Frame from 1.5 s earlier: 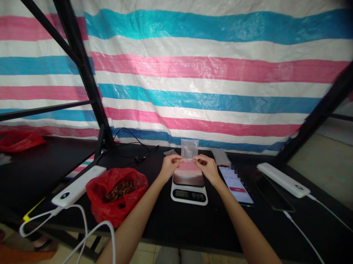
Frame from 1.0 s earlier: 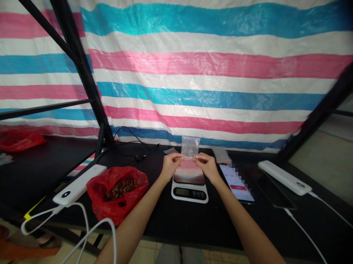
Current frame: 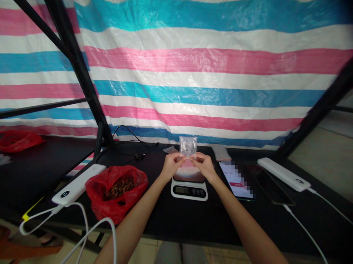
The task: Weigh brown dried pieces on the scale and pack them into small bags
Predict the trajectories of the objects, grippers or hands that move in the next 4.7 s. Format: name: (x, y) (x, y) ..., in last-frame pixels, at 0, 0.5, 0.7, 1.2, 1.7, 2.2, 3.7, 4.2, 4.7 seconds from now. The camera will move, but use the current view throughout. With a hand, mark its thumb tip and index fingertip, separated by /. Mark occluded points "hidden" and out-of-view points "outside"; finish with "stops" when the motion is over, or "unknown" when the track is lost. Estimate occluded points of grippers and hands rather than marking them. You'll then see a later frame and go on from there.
small clear zip bag: (188, 147) (186, 149) (186, 148) (186, 148) (205, 149) (220, 149) hidden hidden hidden
small clear zip bag: (170, 150) (170, 150) (170, 150) (170, 150) (170, 150) (170, 150) (172, 151) (161, 174) (138, 188)
left hand: (187, 158)/(185, 160) (188, 160)/(187, 162) (187, 161)/(186, 162) (185, 158)/(185, 165) (169, 150)/(170, 146) (161, 155)/(163, 156) (170, 153)/(172, 153) (167, 179)/(162, 184) (133, 186)/(136, 194)

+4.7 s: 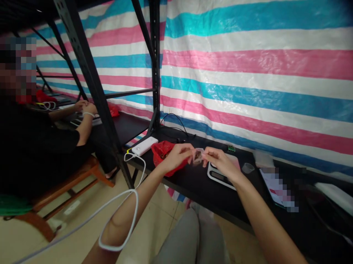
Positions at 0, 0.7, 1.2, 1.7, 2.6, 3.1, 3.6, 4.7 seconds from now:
small clear zip bag: (197, 155) (176, 137) (173, 148) (174, 148) (174, 147) (173, 147) (173, 146) (174, 142)
left hand: (197, 152)/(196, 159) (172, 133)/(171, 138) (170, 142)/(171, 139) (171, 142)/(172, 142) (170, 140)/(170, 140) (170, 140)/(170, 139) (170, 150)/(167, 149) (169, 149)/(167, 149)
right hand: (202, 154)/(204, 162) (183, 141)/(180, 142) (178, 145)/(178, 142) (181, 141)/(178, 140) (182, 140)/(181, 141) (179, 148)/(179, 147) stops

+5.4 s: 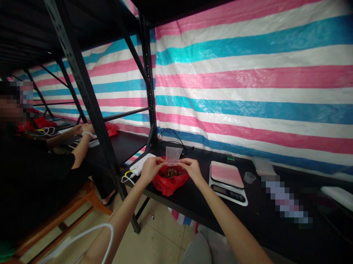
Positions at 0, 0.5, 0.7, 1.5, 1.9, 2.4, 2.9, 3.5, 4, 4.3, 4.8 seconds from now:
small clear zip bag: (173, 155) (190, 159) (187, 156) (224, 156) (236, 160) (243, 165) (238, 152) (240, 161) (237, 157) stops
left hand: (167, 163)/(165, 164) (183, 164)/(181, 164) (180, 161)/(179, 161) (178, 178)/(178, 177) (183, 170)/(184, 164) (249, 173)/(249, 179) (238, 163)/(239, 168) (229, 161)/(229, 163) (226, 159)/(225, 160) stops
right hand: (178, 163)/(178, 163) (196, 154)/(193, 153) (195, 153)/(192, 152) (232, 155)/(231, 155) (246, 160)/(243, 158) (258, 162)/(250, 161) (239, 162)/(236, 165) (240, 168)/(239, 168) (237, 169)/(235, 168) (238, 167)/(237, 168) (238, 168)/(239, 171)

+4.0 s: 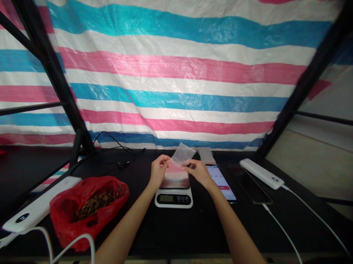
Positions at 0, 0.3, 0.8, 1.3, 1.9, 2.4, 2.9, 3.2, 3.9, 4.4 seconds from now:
small clear zip bag: (183, 155) (183, 154) (183, 157) (181, 154) (183, 153) (182, 156) (183, 155) (183, 159) (196, 157) (204, 156)
left hand: (172, 160)/(171, 161) (172, 160)/(172, 160) (171, 161)/(172, 163) (174, 162)/(175, 163) (176, 164)/(176, 164) (177, 165)/(178, 168) (177, 166)/(177, 168) (176, 166)/(178, 171) (145, 153)/(148, 152) (153, 157)/(154, 157)

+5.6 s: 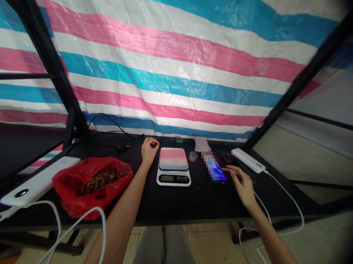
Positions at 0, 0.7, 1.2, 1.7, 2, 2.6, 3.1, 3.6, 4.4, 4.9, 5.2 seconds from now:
right hand: (230, 170)/(227, 166) (221, 153)/(217, 155) (222, 152)/(217, 153) (220, 154)/(215, 156) (214, 157)/(208, 159) (217, 161)/(216, 152) (220, 172)/(220, 158) (220, 174)/(220, 160) (225, 165)/(219, 163) (224, 157)/(218, 166) (222, 159)/(219, 170)

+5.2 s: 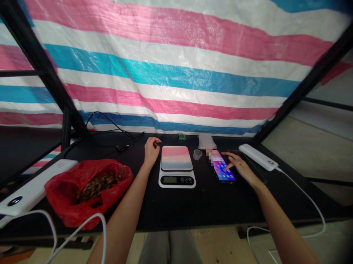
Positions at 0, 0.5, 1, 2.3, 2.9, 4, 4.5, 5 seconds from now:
small clear plastic cup: (197, 154) (197, 154) (187, 144) (176, 154) (176, 154) (145, 142) (150, 146) (150, 146)
left hand: (156, 147)/(161, 143) (156, 147)/(161, 143) (157, 146)/(161, 144) (94, 191)/(101, 183) (98, 190)/(102, 183) (153, 144)/(147, 139) (155, 149)/(152, 143) (155, 148)/(150, 141)
right hand: (229, 157)/(226, 168) (210, 159)/(209, 149) (188, 148)/(188, 141) (182, 152)/(181, 143) (187, 174)/(189, 153) (190, 181)/(183, 182) (190, 182)/(183, 181) (195, 179)/(191, 183)

